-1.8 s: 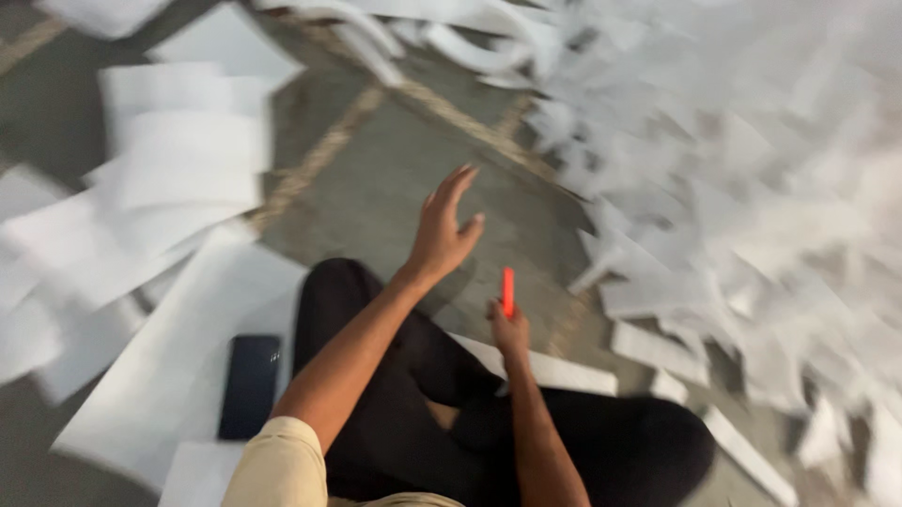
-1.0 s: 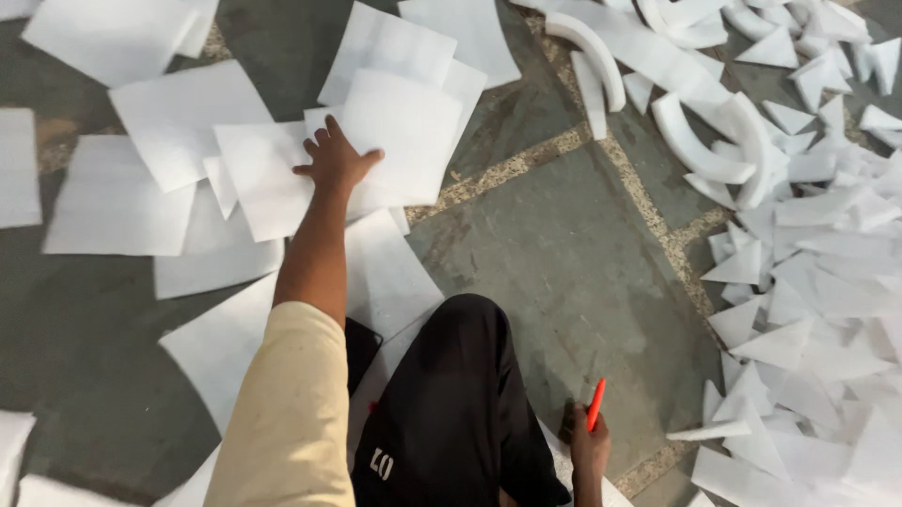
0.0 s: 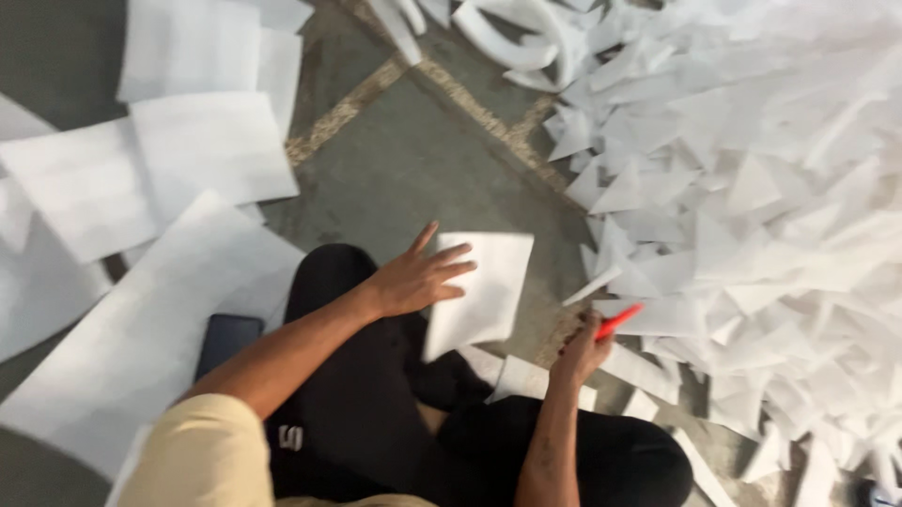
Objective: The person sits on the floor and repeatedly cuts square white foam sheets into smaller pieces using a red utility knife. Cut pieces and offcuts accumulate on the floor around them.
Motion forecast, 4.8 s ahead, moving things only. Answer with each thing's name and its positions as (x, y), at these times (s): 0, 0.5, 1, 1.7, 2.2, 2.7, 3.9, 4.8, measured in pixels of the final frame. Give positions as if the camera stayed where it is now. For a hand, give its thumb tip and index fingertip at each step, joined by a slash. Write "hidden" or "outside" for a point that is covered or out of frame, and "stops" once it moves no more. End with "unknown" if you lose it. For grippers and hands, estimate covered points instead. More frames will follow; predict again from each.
red utility knife: (617, 321) (591, 326) (623, 347) (484, 277) (467, 212) (479, 323) (479, 201) (488, 291)
square white foam sheet: (476, 290) (519, 307) (494, 313) (464, 251) (461, 249) (464, 244) (470, 240) (478, 248)
left hand: (450, 298)/(460, 298) (468, 267)/(465, 260) (444, 280)/(448, 283) (442, 286)/(451, 231) (447, 271)/(451, 231) (448, 279)/(456, 226) (455, 276)/(458, 228) (468, 291)/(460, 237)
right hand: (595, 311)/(586, 315) (565, 322)/(565, 330) (593, 331)/(590, 333) (482, 307)/(495, 275) (467, 234)/(471, 207) (483, 356)/(484, 323) (478, 222)/(482, 194) (488, 321)/(497, 292)

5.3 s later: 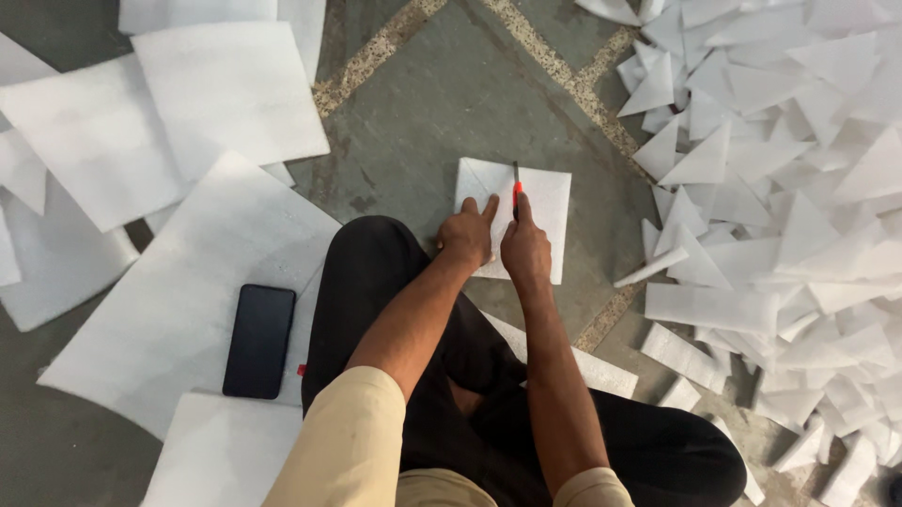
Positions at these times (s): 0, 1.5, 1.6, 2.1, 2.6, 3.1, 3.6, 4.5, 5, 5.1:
red utility knife: (517, 193) (514, 195) (513, 199) (526, 333) (570, 280) (553, 288) (534, 288) (578, 301) (570, 301) (601, 301)
square white foam sheet: (512, 220) (505, 221) (505, 219) (508, 229) (516, 265) (523, 268) (493, 280) (475, 271) (511, 354) (514, 368)
left hand: (490, 258)/(490, 191) (484, 250)/(495, 200) (484, 246)/(494, 199) (482, 248)/(499, 214) (485, 246)/(470, 205) (526, 270)/(515, 236) (491, 255)/(491, 231) (476, 265)/(461, 239) (516, 382)/(540, 311) (512, 388)/(541, 324)
right hand: (513, 221)/(522, 190) (509, 223)/(518, 192) (511, 229)/(518, 195) (521, 366)/(541, 338) (550, 291)/(547, 302) (537, 295)/(533, 280) (502, 304)/(505, 297) (545, 304)/(548, 307) (561, 309)/(541, 311) (584, 310)/(559, 302)

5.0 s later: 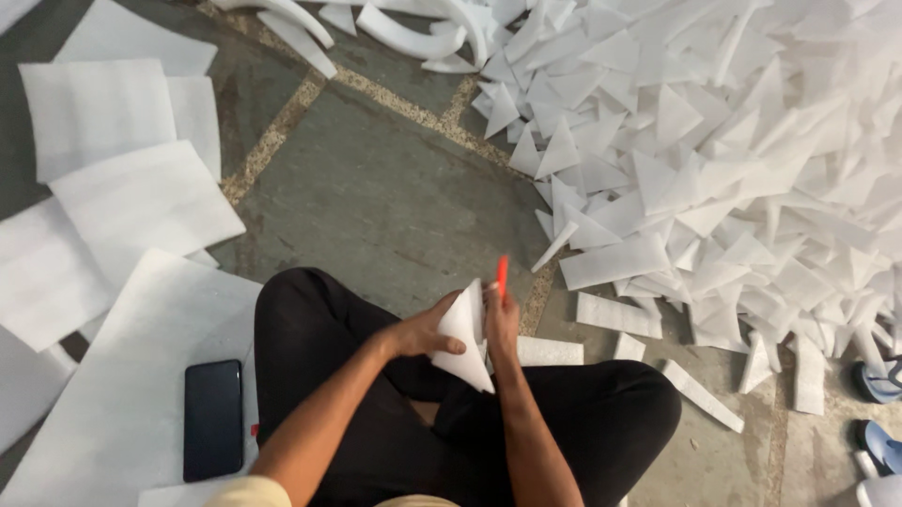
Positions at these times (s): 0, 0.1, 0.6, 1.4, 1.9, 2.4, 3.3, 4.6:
red utility knife: (503, 277) (530, 268) (525, 269) (502, 263) (516, 269) (542, 270) (483, 267) (444, 311)
square white foam sheet: (145, 208) (145, 208) (145, 208) (151, 190) (433, 225) (464, 277) (406, 237) (404, 227)
left hand: (462, 349)/(470, 288) (460, 356)/(476, 299) (505, 185)/(503, 120) (222, 203)/(210, 183) (393, 235)/(387, 215) (423, 233)/(426, 230) (397, 272)/(395, 220) (402, 268)/(390, 208)
right hand: (497, 286)/(485, 297) (519, 281)/(498, 285) (519, 268)/(501, 274) (491, 275)/(483, 282) (506, 269)/(495, 268) (520, 274)/(511, 278) (476, 289)/(485, 266) (456, 340)/(451, 308)

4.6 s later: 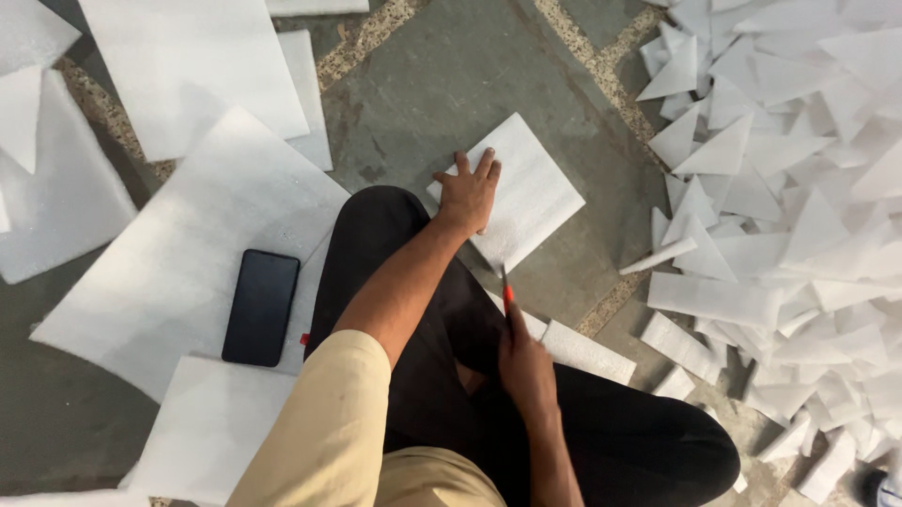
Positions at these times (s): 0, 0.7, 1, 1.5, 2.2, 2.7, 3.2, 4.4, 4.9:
red utility knife: (507, 299) (531, 193) (541, 132) (521, 249) (536, 198) (535, 177) (512, 316) (526, 226) (557, 264)
square white foam sheet: (507, 194) (524, 188) (523, 179) (523, 176) (534, 194) (533, 187) (535, 193) (529, 188) (537, 218)
left hand: (479, 229)/(496, 158) (487, 214)/(506, 158) (489, 206)/(505, 157) (493, 217)/(508, 153) (502, 235)/(508, 166) (503, 231)/(508, 163) (498, 210)/(499, 193) (501, 219)/(513, 165) (488, 233)/(506, 207)
right hand: (508, 335)/(515, 298) (525, 224)/(540, 192) (536, 166)/(546, 133) (515, 279)/(525, 252) (529, 226)/(544, 193) (530, 211)/(540, 178) (511, 354)/(523, 318) (526, 258)/(531, 223) (554, 290)/(561, 280)

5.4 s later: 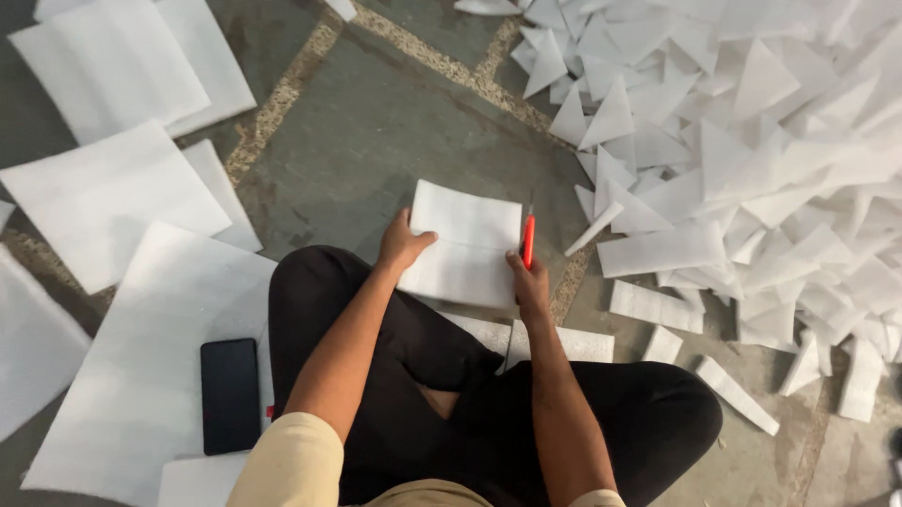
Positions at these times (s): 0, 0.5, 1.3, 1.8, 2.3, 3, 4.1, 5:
red utility knife: (528, 239) (505, 253) (466, 285) (483, 267) (513, 251) (495, 291) (495, 241) (509, 229)
square white foam sheet: (461, 246) (468, 242) (451, 308) (460, 281) (468, 286) (622, 259) hidden hidden
square white foam sheet: (116, 203) (116, 203) (116, 203) (116, 203) (116, 203) (116, 203) (61, 182) (398, 186)
left hand: (435, 235)/(410, 207) (474, 246)/(462, 213) (453, 279)/(453, 270) (456, 290)/(451, 252) (462, 285)/(462, 249) (622, 253)/(665, 148) (214, 192)/(130, 157) (442, 247)/(452, 222)
right hand: (509, 255)/(511, 255) (491, 257)/(486, 247) (454, 306)/(470, 279) (471, 294)/(490, 270) (498, 258)/(500, 263) (525, 257)/(504, 263) (481, 249)/(481, 256) (493, 253)/(502, 238)

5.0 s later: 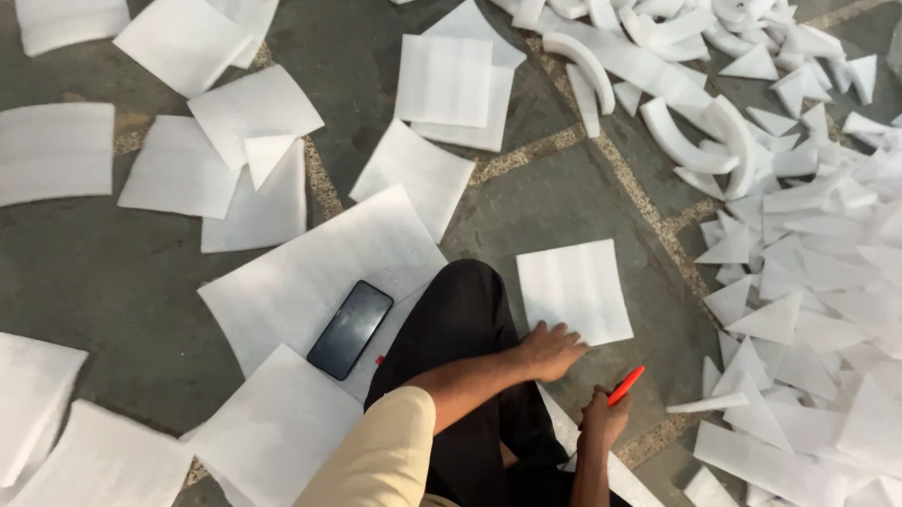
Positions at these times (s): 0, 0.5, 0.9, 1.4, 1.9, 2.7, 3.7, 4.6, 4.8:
red utility knife: (626, 384) (590, 373) (595, 323) (599, 273) (581, 356) (587, 332) (565, 420) (597, 302) (584, 349)
square white foam sheet: (574, 293) (583, 304) (594, 296) (587, 292) (590, 294) (590, 301) stops
left hand: (563, 362)/(581, 348) (541, 335)/(563, 287) (553, 322)/(567, 289) (560, 315)/(572, 286) (561, 316)/(574, 286) (552, 327)/(574, 290) (555, 346)/(575, 296) stops
right hand: (600, 395)/(614, 388) (574, 391)/(603, 373) (584, 349)/(603, 324) (590, 298)/(603, 274) (578, 386)/(585, 358) (578, 357)/(595, 334) (559, 450)/(570, 420) (588, 326)/(601, 302) (578, 375)/(589, 344)

